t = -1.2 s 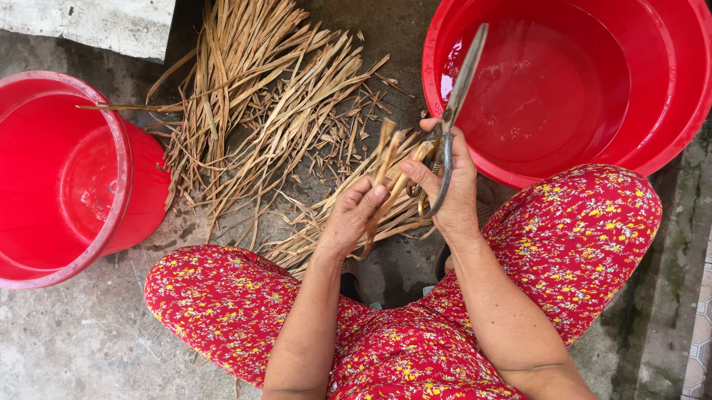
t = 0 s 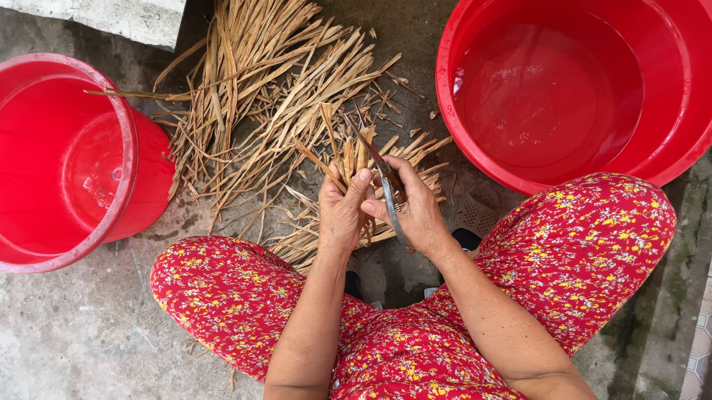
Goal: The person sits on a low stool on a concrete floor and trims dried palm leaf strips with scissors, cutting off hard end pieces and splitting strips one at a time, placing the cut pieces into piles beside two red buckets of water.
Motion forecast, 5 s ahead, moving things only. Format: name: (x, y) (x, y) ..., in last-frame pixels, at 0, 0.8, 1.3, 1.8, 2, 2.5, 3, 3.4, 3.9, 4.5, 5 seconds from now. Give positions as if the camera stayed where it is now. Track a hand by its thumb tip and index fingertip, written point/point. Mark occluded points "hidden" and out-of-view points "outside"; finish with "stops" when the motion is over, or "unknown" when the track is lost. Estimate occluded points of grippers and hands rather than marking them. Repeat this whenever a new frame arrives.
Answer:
metal scissors: (385, 173) (412, 159) (437, 146) (401, 150) (389, 170) (407, 154) (435, 137) (416, 141) (416, 168) (358, 207) (360, 192)
small bunch of dried palm leaf strips: (352, 180) (367, 177) (387, 180) (330, 175) (320, 172) (337, 173) (385, 184) (331, 163) (409, 154) (305, 171) (275, 183)
left hand: (365, 172)/(360, 158) (379, 174)/(384, 160) (401, 199)/(395, 162) (346, 168)/(346, 164) (336, 168)/(337, 163) (355, 175)/(358, 168) (392, 200)/(391, 205) (341, 168)/(354, 169) (333, 163)/(350, 156) (268, 122)/(285, 112) (247, 115)/(274, 107)
right hand: (362, 205)/(383, 161) (389, 182)/(406, 150) (400, 175)/(419, 147) (385, 188)/(395, 149) (375, 202)/(383, 165) (384, 186)/(397, 148) (402, 168)/(426, 134) (385, 183)/(406, 138) (389, 175)/(402, 145) (354, 237)/(347, 208) (372, 221)/(360, 185)

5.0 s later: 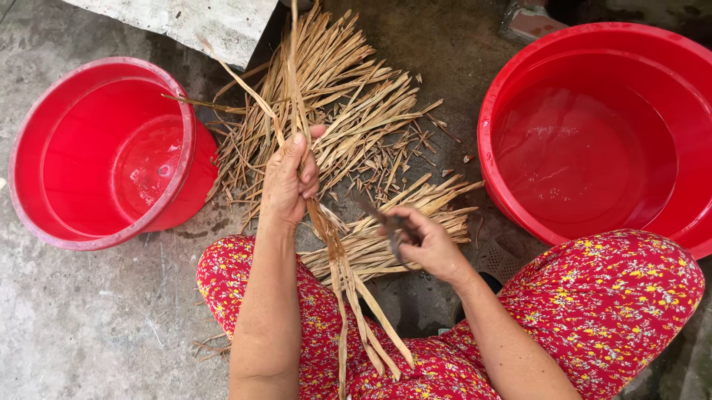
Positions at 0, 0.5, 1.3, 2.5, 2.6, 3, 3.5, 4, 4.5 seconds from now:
metal scissors: (385, 220) (400, 207) (390, 212) (395, 200) (398, 199) (385, 209) (382, 215) (406, 188) (416, 190)
small bunch of dried palm leaf strips: (310, 200) (318, 216) (310, 223) (331, 247) (336, 251) (331, 247) (329, 249) (332, 249) (318, 244)
left hand: (298, 135)/(322, 132) (338, 166)/(342, 171) (308, 165)/(328, 178) (338, 238)/(352, 257) (347, 242)/(360, 262) (339, 233)/(353, 249) (332, 234)/(346, 251) (349, 227)/(360, 251) (352, 211)/(362, 232)
right hand: (393, 249)/(386, 214) (395, 238)/(395, 200) (397, 232)/(376, 219) (407, 214)/(373, 201) (409, 212)/(377, 200) (394, 222)/(368, 212) (392, 229)/(360, 216) (413, 203)/(390, 202) (412, 198)/(398, 197)

